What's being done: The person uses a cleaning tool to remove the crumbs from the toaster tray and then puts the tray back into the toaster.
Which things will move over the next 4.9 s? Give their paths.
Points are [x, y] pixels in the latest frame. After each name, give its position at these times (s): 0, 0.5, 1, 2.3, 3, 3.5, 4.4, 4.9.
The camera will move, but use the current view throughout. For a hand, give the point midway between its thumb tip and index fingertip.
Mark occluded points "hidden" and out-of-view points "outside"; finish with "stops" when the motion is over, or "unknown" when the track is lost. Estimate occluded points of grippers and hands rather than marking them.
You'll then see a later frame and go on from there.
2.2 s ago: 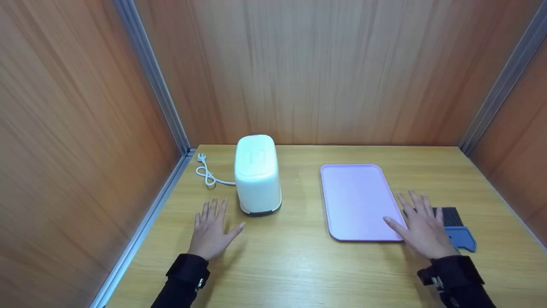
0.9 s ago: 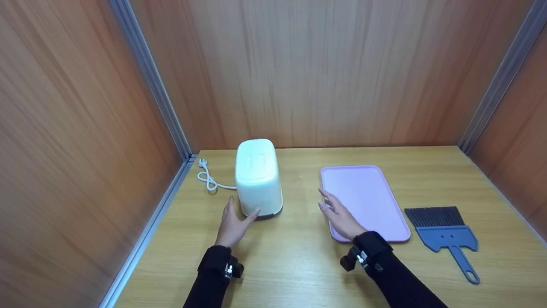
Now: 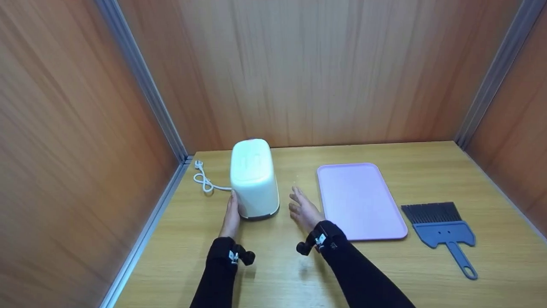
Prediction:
white toaster: [254, 179] [254, 179] [254, 178] [260, 182] [268, 190] [272, 195] stops
left hand: [229, 190] [229, 186] [228, 186] [239, 186] [249, 199] [252, 206] [252, 216] [252, 216]
right hand: [290, 188] [279, 190] [272, 190] [277, 189] [289, 196] [294, 201] [295, 204] [299, 223]

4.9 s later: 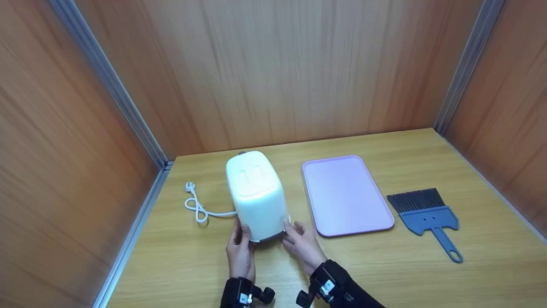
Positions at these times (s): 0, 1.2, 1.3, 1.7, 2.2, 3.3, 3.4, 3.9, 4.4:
left hand: [238, 220] [238, 219] [237, 219] [237, 209] stops
right hand: [286, 223] [274, 233] [273, 233] [274, 234] [273, 230] [274, 237] [274, 237] stops

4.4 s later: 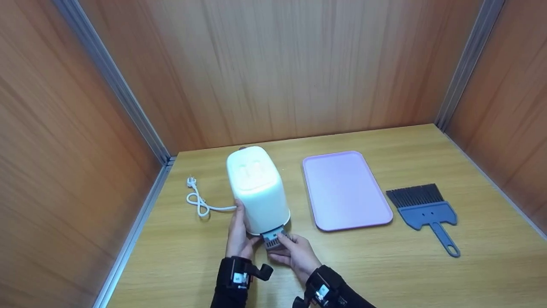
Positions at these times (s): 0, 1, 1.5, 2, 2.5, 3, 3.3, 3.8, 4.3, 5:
metal crumb tray with gray handle: [273, 237] [276, 236] [277, 237] [279, 237] [280, 239] [280, 240] [281, 243] [283, 245] [284, 248] [287, 250]
right hand: [273, 235] [278, 238] [279, 239] [281, 241] [283, 245] [284, 250] [285, 253] [288, 258] [291, 263] [295, 268]

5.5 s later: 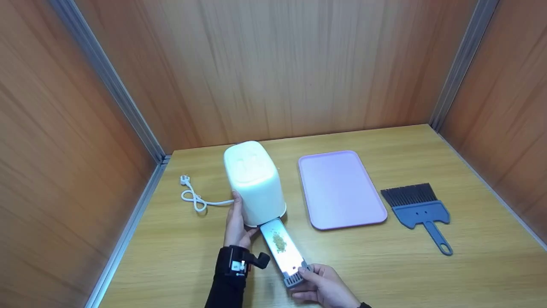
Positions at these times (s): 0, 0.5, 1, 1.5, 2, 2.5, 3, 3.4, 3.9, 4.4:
metal crumb tray with gray handle: [285, 251] [293, 247] [297, 246] [301, 243] [302, 242] [303, 242] [303, 242] [310, 231] [313, 218] [316, 208]
left hand: [236, 193] [236, 194] [235, 198] [235, 201] [234, 203] [235, 205] [234, 205] [234, 219] [274, 228] [307, 225]
right hand: [293, 271] [301, 267] [305, 263] [308, 261] [309, 260] [312, 261] [312, 261] [317, 248] [320, 235] [319, 226]

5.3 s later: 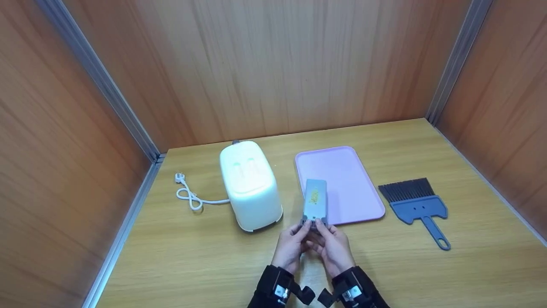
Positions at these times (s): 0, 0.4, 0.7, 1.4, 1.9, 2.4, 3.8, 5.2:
blue hand brush: [418, 206] [418, 206] [418, 206] [418, 206] [418, 206] [418, 206] [414, 206] [414, 191]
left hand: [308, 222] [307, 221] [304, 218] [297, 208] stops
right hand: [312, 221] [309, 222] [308, 223] [321, 223] [385, 198] [422, 210] [426, 227] [430, 182]

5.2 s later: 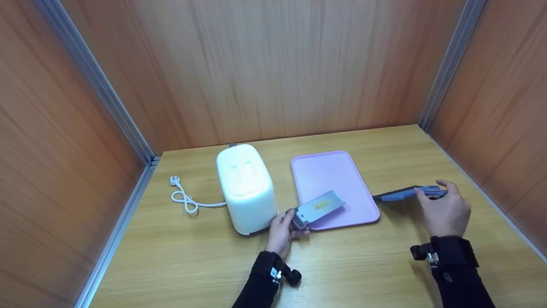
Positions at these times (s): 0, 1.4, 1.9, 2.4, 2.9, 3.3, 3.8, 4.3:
metal crumb tray with gray handle: [317, 209] [319, 210] [311, 213] [312, 216] [299, 217] [307, 214] [313, 211] [312, 211]
blue hand brush: [409, 193] [413, 181] [349, 181] [323, 186] [325, 188] [334, 186] [346, 180] [342, 173]
right hand: [424, 185] [443, 176] [376, 168] [341, 169] [340, 171] [347, 167] [358, 162] [360, 155]

